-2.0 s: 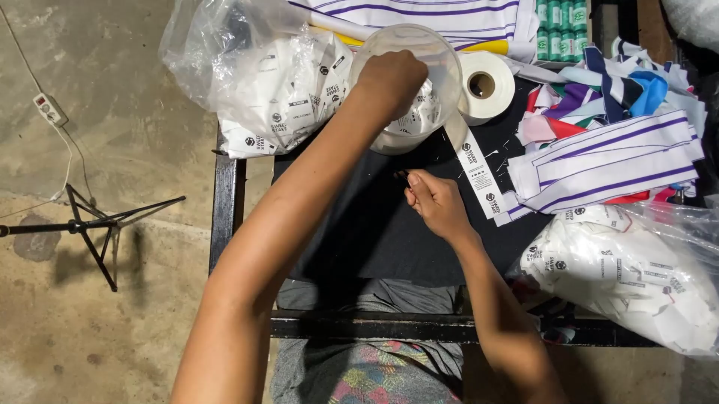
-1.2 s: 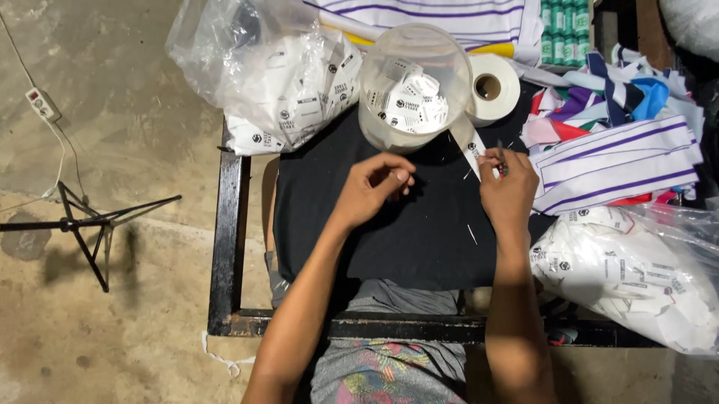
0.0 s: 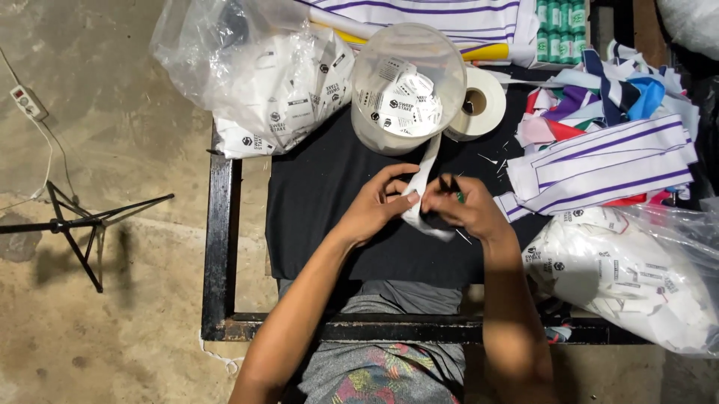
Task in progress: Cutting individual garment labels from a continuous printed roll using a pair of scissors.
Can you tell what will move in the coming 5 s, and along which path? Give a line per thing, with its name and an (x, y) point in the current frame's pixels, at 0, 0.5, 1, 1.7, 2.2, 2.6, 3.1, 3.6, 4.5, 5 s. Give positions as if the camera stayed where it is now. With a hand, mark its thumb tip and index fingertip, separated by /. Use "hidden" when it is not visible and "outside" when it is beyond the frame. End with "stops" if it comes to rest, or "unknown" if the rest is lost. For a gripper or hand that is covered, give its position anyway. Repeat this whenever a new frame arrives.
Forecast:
small thread snips: (452, 192) (477, 166) (492, 167) (433, 194) (415, 198) stops
white printed label roll with loose strip: (474, 103) (477, 103) (480, 93) stops
left hand: (416, 197)/(415, 168) (418, 201)/(422, 193) (409, 224)/(414, 209) (397, 205)/(401, 181) (394, 205)/(401, 188) (395, 209)/(403, 187) (396, 210)/(403, 189) stops
right hand: (425, 198)/(423, 195) (455, 163)/(459, 142) (472, 150)/(472, 143) (425, 202)/(420, 187) (420, 197)/(417, 218) (417, 205)/(403, 199) stops

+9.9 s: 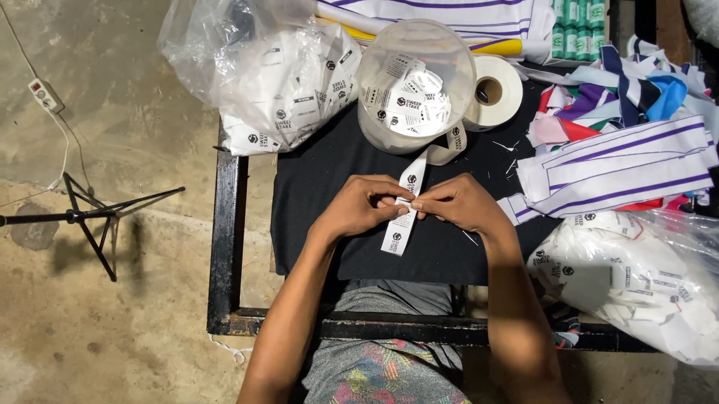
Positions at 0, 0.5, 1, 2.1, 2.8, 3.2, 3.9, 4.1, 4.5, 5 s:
small thread snips: (409, 202) (409, 201) (410, 201) (449, 187) (450, 184) (450, 185) (434, 192) (423, 197) (483, 163) (510, 154)
single white printed label: hidden hidden hidden (416, 132) (428, 97) hidden hidden hidden hidden hidden
left hand: (406, 211)/(414, 197) (406, 211)/(415, 197) (407, 211)/(415, 193) (430, 82)/(430, 75) (409, 88)/(420, 99) (425, 68)/(449, 65) (401, 189)/(408, 169) (409, 193)/(413, 173) (400, 201)/(405, 193) (401, 243)/(410, 238)
right hand: (420, 206)/(411, 205) (419, 207)/(410, 204) (418, 207)/(411, 207) (436, 180)/(442, 195) (434, 194)/(436, 176) (427, 192)/(448, 196) (407, 202)/(416, 201) (401, 211)/(413, 210) (456, 158)/(453, 157) (489, 147)/(484, 141)

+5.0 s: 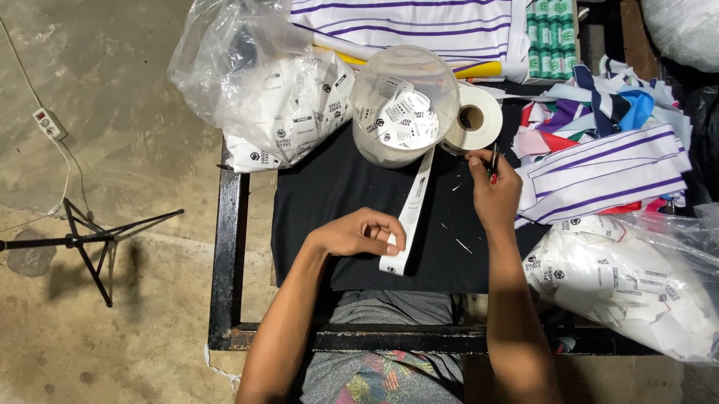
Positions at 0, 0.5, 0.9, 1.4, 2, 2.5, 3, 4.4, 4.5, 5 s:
small thread snips: (493, 165) (501, 165) (488, 169) (486, 172) (463, 182) (442, 196) (432, 202) (414, 244) (414, 244) (443, 219)
left hand: (394, 252)/(403, 246) (395, 268)/(406, 264) (395, 243)/(403, 239) (393, 233)/(401, 230) (389, 217)/(392, 203) (398, 221)/(400, 181) (393, 214)/(402, 180) (406, 220)/(412, 197) (407, 220)/(412, 199) (397, 235)/(406, 216)
right hand: (474, 159)/(469, 153) (485, 159)/(487, 142) (478, 159)/(479, 142) (477, 158)/(473, 155) (444, 180)/(438, 172) (413, 204)/(410, 200) (407, 213)/(406, 212) (396, 268)/(404, 275) (396, 267)/(402, 274) (421, 244)/(421, 246)

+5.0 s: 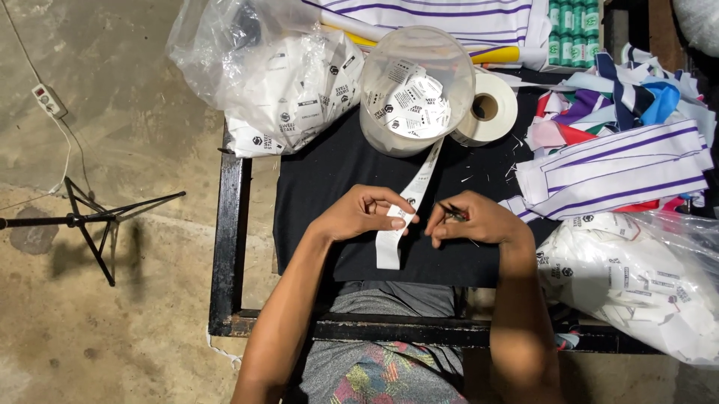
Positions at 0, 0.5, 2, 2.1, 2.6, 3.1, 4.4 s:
small thread snips: (453, 212) (445, 200) (415, 206) stops
left hand: (404, 227)/(414, 207) (399, 210)/(403, 187) (403, 213)/(413, 191) stops
right hand: (430, 237)/(428, 239) (430, 213)/(420, 187) (423, 209)/(409, 204) stops

